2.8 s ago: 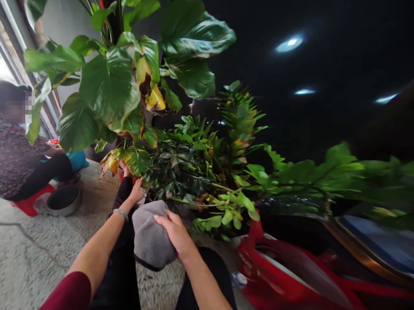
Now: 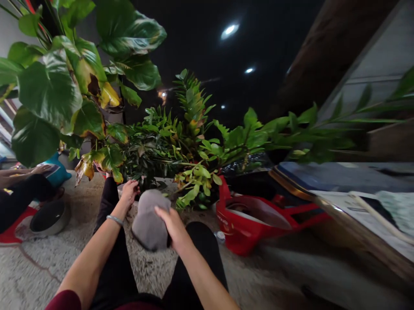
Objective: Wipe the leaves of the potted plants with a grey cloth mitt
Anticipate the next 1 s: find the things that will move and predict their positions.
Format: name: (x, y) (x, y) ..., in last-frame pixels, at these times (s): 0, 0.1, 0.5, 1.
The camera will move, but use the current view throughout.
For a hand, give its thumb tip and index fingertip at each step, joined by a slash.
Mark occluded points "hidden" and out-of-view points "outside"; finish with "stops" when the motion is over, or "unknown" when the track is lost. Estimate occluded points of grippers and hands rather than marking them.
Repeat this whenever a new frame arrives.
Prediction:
grey cloth mitt: (151, 220) (158, 245) (250, 202) (252, 219)
left hand: (139, 182)/(136, 182) (139, 182)/(135, 182) (150, 179)/(153, 180) (150, 190)/(151, 191)
right hand: (154, 204)/(154, 205) (163, 223)/(162, 222) (252, 201)/(250, 195) (263, 218)/(258, 215)

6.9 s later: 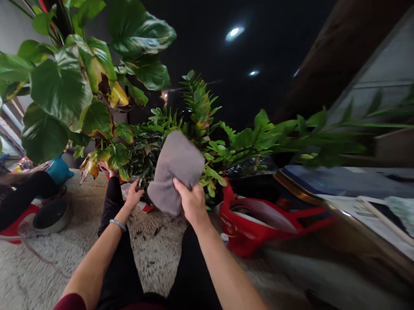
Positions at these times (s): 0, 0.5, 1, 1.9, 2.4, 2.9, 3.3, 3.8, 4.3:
grey cloth mitt: (176, 172) (197, 258) (212, 204) (243, 245) (215, 238) (191, 232) (187, 170) (184, 160) (152, 209)
left hand: (144, 192)/(141, 181) (147, 193)/(146, 189) (161, 187)/(158, 184) (162, 196)/(159, 190) (160, 195)/(157, 192) (157, 197)/(154, 192) (150, 188)/(148, 180) unknown
right hand: (172, 180)/(173, 177) (207, 250)/(204, 244) (222, 206)/(222, 207) (237, 250)/(237, 247) unknown

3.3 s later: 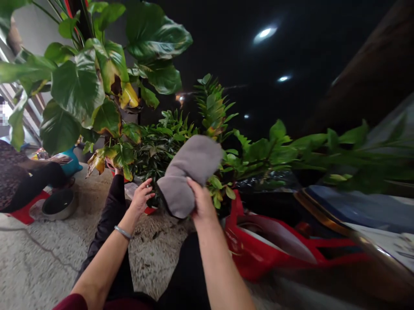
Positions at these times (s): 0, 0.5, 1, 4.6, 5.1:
grey cloth mitt: (189, 175) (186, 165) (150, 209) (141, 206) (148, 191)
right hand: (187, 179)/(186, 177) (177, 172)/(181, 171) (147, 211)/(148, 208) (173, 189)/(174, 192) (171, 191)/(173, 193)

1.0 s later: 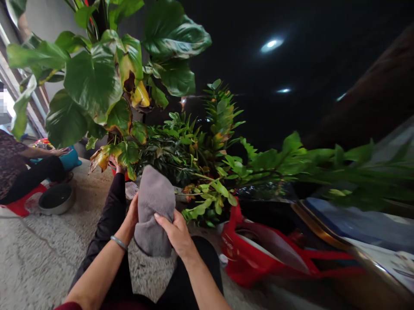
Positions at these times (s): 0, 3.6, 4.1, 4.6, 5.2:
grey cloth mitt: (155, 211) (145, 207) (154, 192) (184, 171) (178, 179)
left hand: (140, 190)/(144, 193) (144, 203)/(144, 201) (153, 190)/(152, 183) (181, 171)/(180, 170) (176, 179)/(175, 176)
right hand: (155, 214)/(154, 210) (177, 192)/(178, 195) (175, 193)/(177, 196) (175, 194)/(177, 199) (175, 196)/(177, 200)

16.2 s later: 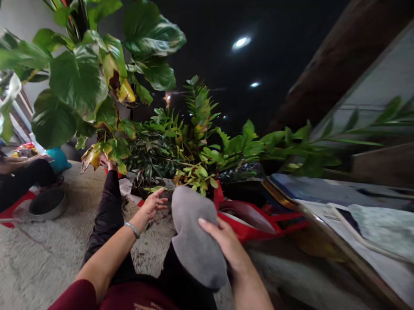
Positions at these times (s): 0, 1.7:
grey cloth mitt: (197, 236) (165, 205)
left hand: (162, 204)/(165, 189) (144, 195)/(142, 183)
right hand: (197, 218)/(194, 217) (167, 192)/(167, 190)

